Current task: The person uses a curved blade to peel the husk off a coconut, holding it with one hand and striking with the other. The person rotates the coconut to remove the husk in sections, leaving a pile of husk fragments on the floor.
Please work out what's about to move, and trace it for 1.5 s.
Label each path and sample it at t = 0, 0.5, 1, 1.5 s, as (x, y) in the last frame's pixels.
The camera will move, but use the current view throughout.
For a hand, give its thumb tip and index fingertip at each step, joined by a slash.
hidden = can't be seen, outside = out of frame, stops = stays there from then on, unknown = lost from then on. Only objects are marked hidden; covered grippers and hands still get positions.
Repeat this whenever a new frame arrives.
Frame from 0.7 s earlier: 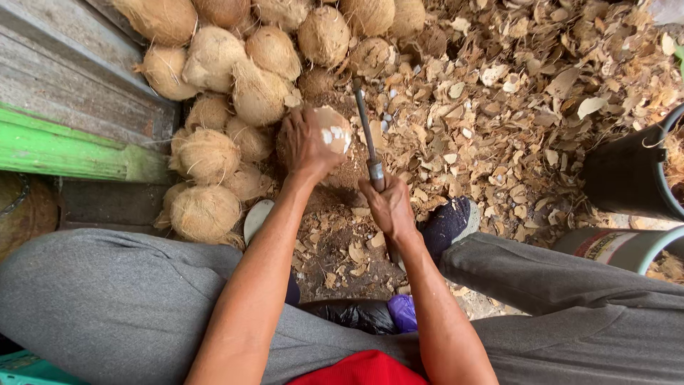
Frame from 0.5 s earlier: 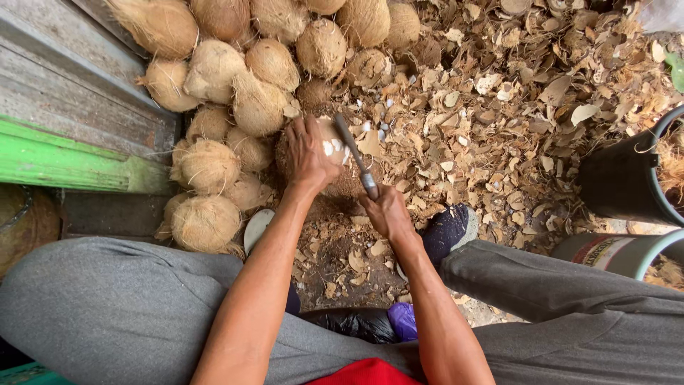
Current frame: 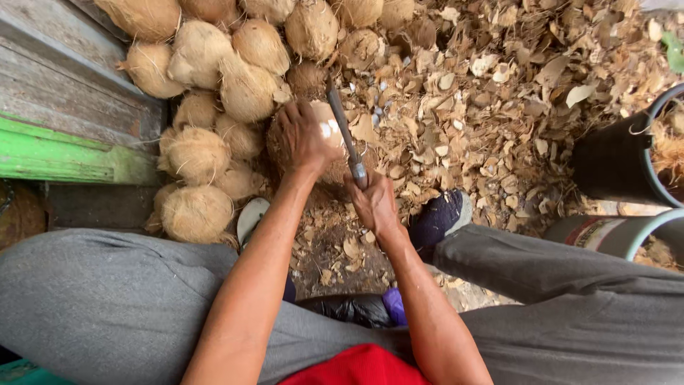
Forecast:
curved metal blade with wooden handle: (357, 168) (360, 175) (378, 157) (367, 164)
right hand: (351, 186)/(360, 205) (353, 184)/(358, 199) (365, 170)/(378, 189) (356, 178)/(365, 194)

